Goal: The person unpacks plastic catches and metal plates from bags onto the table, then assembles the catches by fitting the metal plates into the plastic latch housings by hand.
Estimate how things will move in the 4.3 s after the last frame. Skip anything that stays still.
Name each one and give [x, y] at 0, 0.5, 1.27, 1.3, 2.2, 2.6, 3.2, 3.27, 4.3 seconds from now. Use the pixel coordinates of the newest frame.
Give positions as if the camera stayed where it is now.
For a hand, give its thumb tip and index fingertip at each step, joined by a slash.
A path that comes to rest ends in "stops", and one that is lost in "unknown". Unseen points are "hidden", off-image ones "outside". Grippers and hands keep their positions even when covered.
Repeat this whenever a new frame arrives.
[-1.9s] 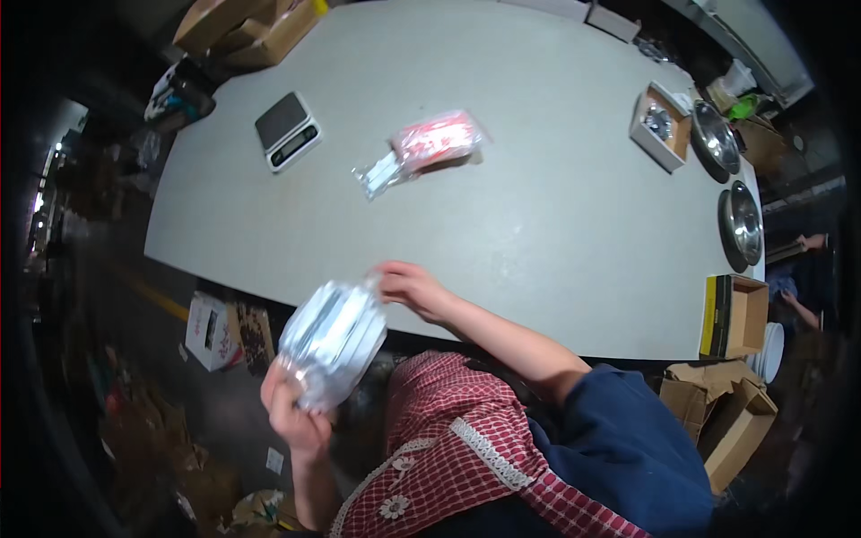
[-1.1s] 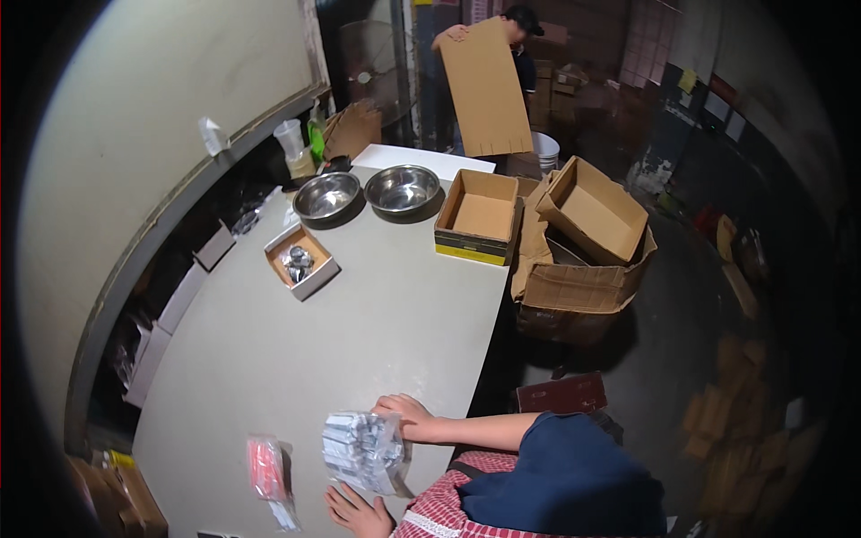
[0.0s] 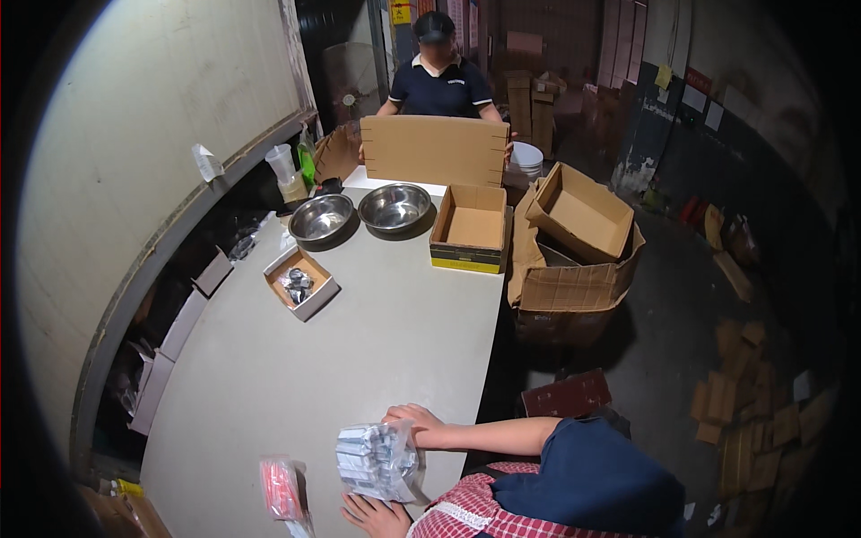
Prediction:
left hand: [393, 503]/[364, 493] [394, 506]/[358, 492] [394, 508]/[366, 498] [394, 507]/[366, 497] [394, 505]/[360, 494] [392, 503]/[359, 492] [390, 504]/[361, 492] [390, 504]/[361, 493] [388, 491]/[361, 473]

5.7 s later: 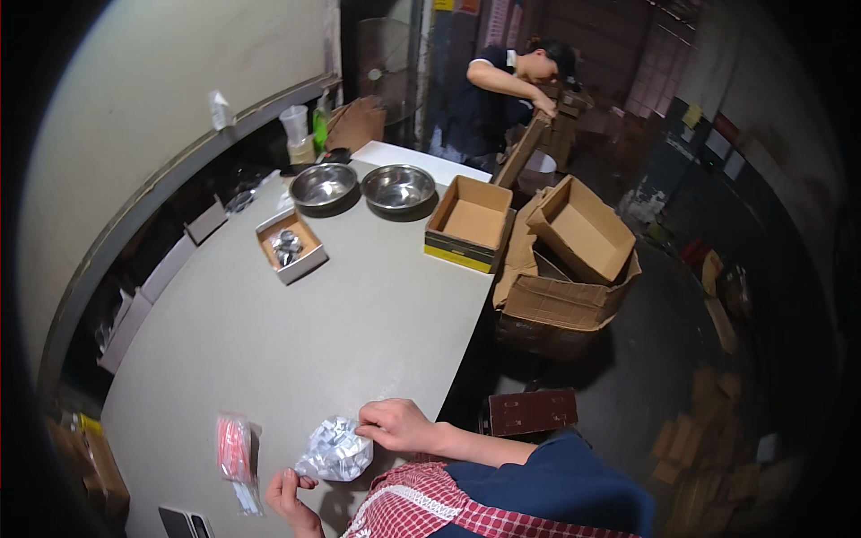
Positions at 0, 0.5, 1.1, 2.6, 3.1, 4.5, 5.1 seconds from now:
large clear plastic bag: [336, 451] [341, 429] [363, 459] [368, 465] [383, 464] [397, 445] hidden
left hand: [289, 471]/[304, 480] [287, 449]/[293, 450] [335, 458]/[334, 455] [327, 461]/[326, 455] [362, 450]/[353, 450] [429, 425]/[421, 431] [448, 428]/[439, 425]
right hand: [361, 430]/[365, 424] [319, 449]/[310, 439] [319, 454]/[329, 449] [371, 465]/[354, 450] [367, 452]/[362, 436] [391, 438]/[390, 426] [392, 426]/[400, 415]

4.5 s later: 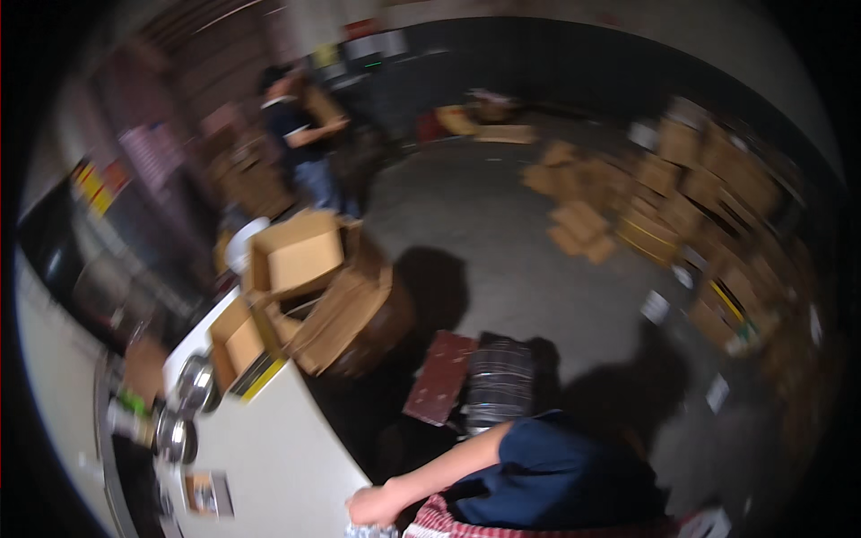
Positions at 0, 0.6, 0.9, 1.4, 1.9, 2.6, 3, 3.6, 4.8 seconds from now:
large clear plastic bag: [370, 531] hidden hidden hidden outside [390, 528] outside outside outside
left hand: [367, 499]/[376, 504] [383, 483]/[381, 485] [367, 504]/[365, 506] [366, 536]/outside outside [312, 513]/[307, 519] outside outside outside
right hand: [381, 522]/[370, 517] [372, 515]/[366, 504] [366, 534]/[357, 526] outside outside outside/[349, 534] outside outside outside

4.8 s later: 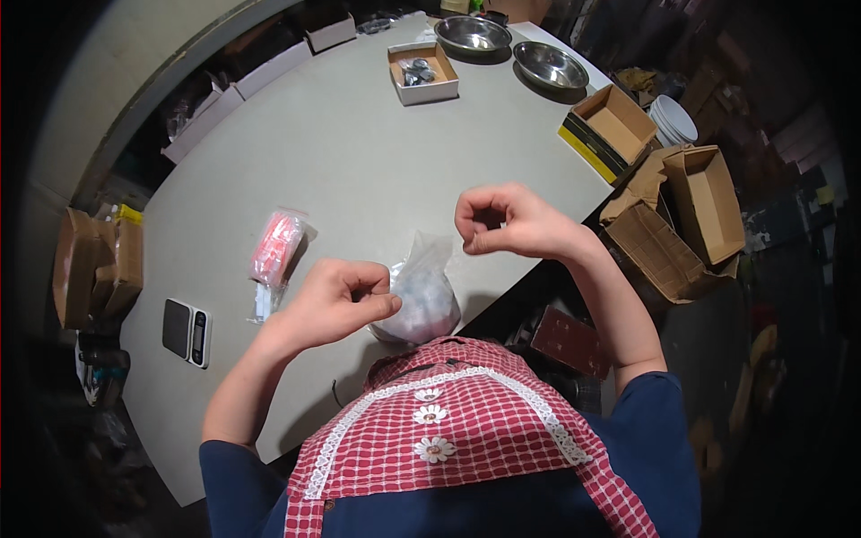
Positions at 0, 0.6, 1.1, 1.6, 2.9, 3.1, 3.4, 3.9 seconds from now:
large clear plastic bag: [417, 299] [404, 307] [399, 269] [386, 219] [477, 158] [462, 153] [461, 149] [435, 135]
left hand: [398, 312]/[369, 318] [323, 338]/[338, 334] [355, 312]/[339, 284] [345, 256]/[342, 268] [342, 342]/[320, 327] [357, 355]/[334, 340] [357, 361]/[334, 341] [362, 352]/[338, 338]
right hand: [474, 257]/[471, 243] [495, 312]/[487, 307] [464, 297]/[466, 269] [432, 236]/[437, 243] [527, 137]/[521, 130] [500, 139]/[500, 129] [457, 179]/[468, 142] [455, 133]/[443, 127]

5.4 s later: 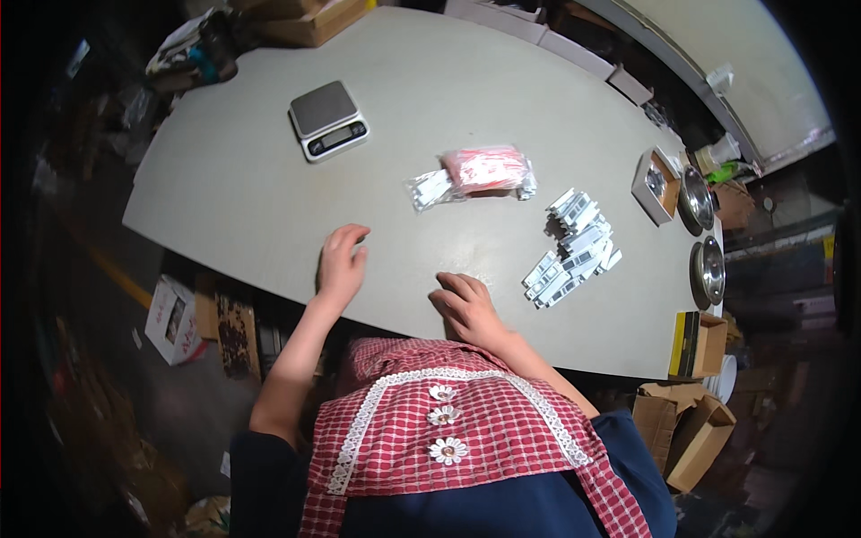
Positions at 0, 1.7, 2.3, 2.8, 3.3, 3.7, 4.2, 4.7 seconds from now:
pack of red-striped zip bags: [484, 169] [439, 206] [436, 200] [436, 200] [427, 181] [437, 175] stops
small clear bag of catches: [430, 188] [430, 188] [364, 230] [432, 250] [444, 214] [450, 226] stops
white plastic catch: [525, 182] [514, 187] [508, 258] [505, 260] [505, 258] [498, 257] [487, 261] [489, 265]
white plastic catch: [531, 178] [512, 196] [511, 270] [509, 270] [514, 263] [510, 256] [509, 260] [550, 256]
left hand: [363, 249]/[364, 231] [378, 233]/[398, 208] [362, 217]/[364, 213] [427, 240]/[436, 232] [435, 231]/[432, 209] [492, 283]/[487, 261] [489, 263]/[498, 260] [487, 274]/[495, 266]
right hand: [447, 309]/[439, 294] [511, 210]/[514, 200] [516, 285]/[518, 277] [527, 271]/[527, 269] [513, 259]/[517, 270] [502, 267]/[509, 271] [518, 269]/[519, 263] [484, 288]/[490, 283]

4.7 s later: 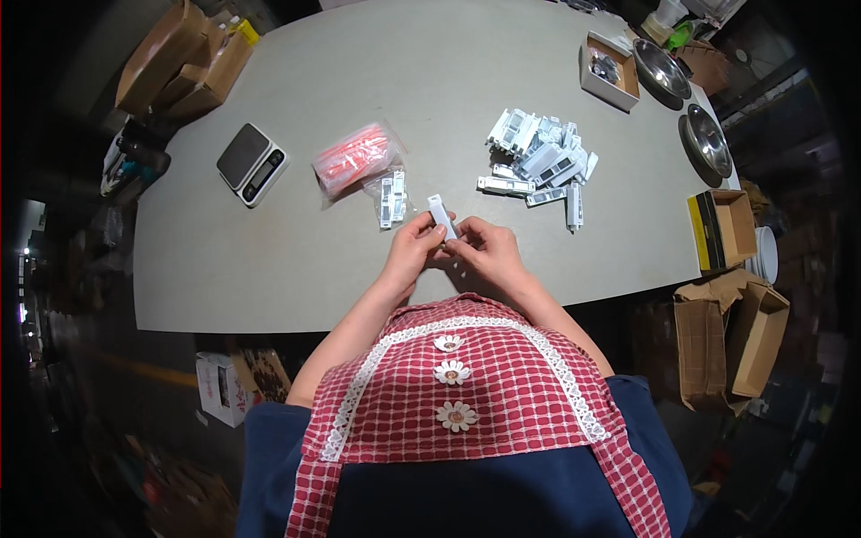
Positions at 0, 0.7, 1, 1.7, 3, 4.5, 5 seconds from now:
small clear bag of catches: [391, 199] [391, 199] [391, 199] [391, 199] [391, 199] [426, 256] [437, 285]
left hand: [444, 228]/[453, 217] [432, 223]/[448, 213] [435, 230]/[444, 217] [442, 238]/[440, 225] [421, 224]/[436, 227] [418, 273]/[408, 250] [437, 263]/[426, 273]
right hand: [448, 243]/[456, 236] [441, 249]/[451, 244] [447, 248]/[453, 247] [456, 246]/[455, 247] [449, 245]/[445, 246] [449, 249]/[453, 248] [437, 281]/[436, 279]

